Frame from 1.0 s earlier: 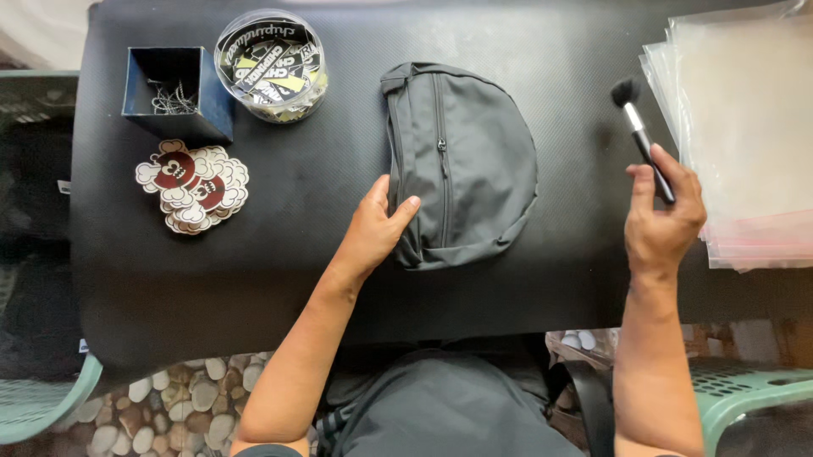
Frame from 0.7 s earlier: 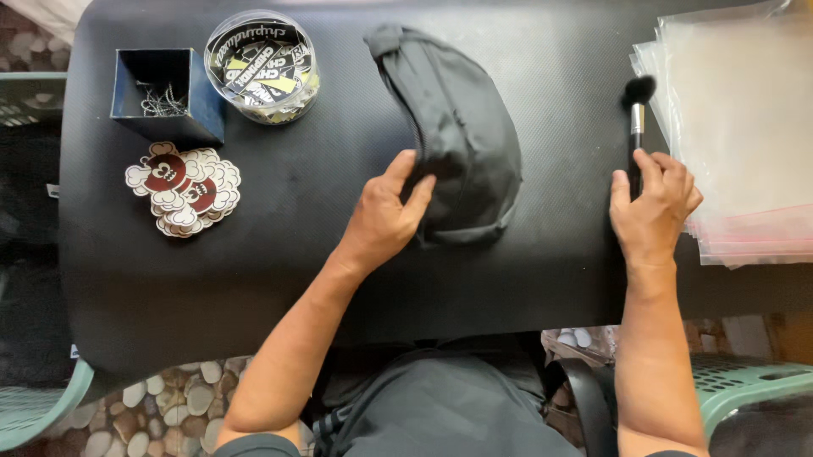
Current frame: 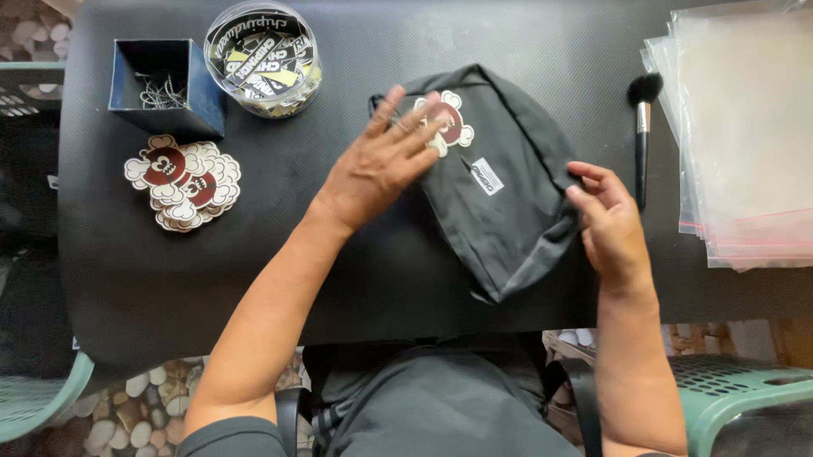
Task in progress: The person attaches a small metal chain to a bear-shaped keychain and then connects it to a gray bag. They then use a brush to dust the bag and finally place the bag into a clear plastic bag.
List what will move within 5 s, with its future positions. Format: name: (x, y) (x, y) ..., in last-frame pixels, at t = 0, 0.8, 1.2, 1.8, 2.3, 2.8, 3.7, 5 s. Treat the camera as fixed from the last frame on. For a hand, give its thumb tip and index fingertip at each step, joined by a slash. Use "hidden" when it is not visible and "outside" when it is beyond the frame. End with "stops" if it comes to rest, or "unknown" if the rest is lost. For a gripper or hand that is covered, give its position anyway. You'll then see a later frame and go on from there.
gray fabric pouch: (495, 184) (476, 183) stops
black makeup brush: (642, 140) (661, 115) (478, 115) (526, 126) (527, 196) (564, 173) (529, 143) (644, 128)
left hand: (432, 152)/(437, 151) (402, 146)/(378, 108) (403, 144)/(390, 96) (401, 145)/(394, 102) (400, 148)/(387, 102) (400, 147)/(386, 102) (401, 148)/(386, 103) (402, 147)/(376, 97)
right hand: (573, 191)/(575, 164) (678, 158)/(673, 138) (511, 148)/(502, 127) (554, 149)/(556, 134) (571, 170)/(562, 191) (614, 160)/(592, 183) (577, 156)/(560, 149) (561, 170)/(577, 152)

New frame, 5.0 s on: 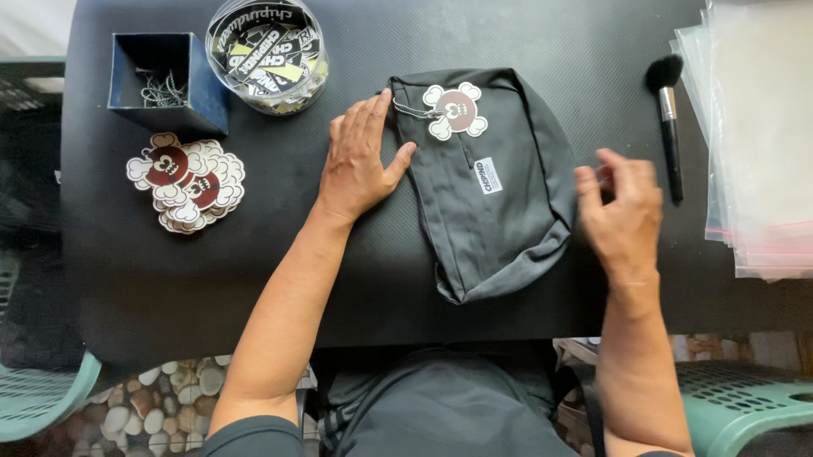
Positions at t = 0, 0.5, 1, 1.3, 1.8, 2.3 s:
gray fabric pouch: (490, 183) (485, 188) (483, 190) (485, 189) (483, 188) (488, 203)
clear plastic bag: (767, 140) (767, 140) (811, 142) (812, 139) (633, 66) (495, 86)
left hand: (413, 146)/(386, 93) (417, 149)/(395, 95) (415, 149)/(398, 97) (415, 149)/(398, 97) (414, 149)/(391, 95) (428, 155)/(442, 133)
right hand: (581, 172)/(599, 153) (608, 168)/(612, 155) (780, 172)/(793, 172) outside (592, 104)/(600, 114) (453, 144)/(460, 135)

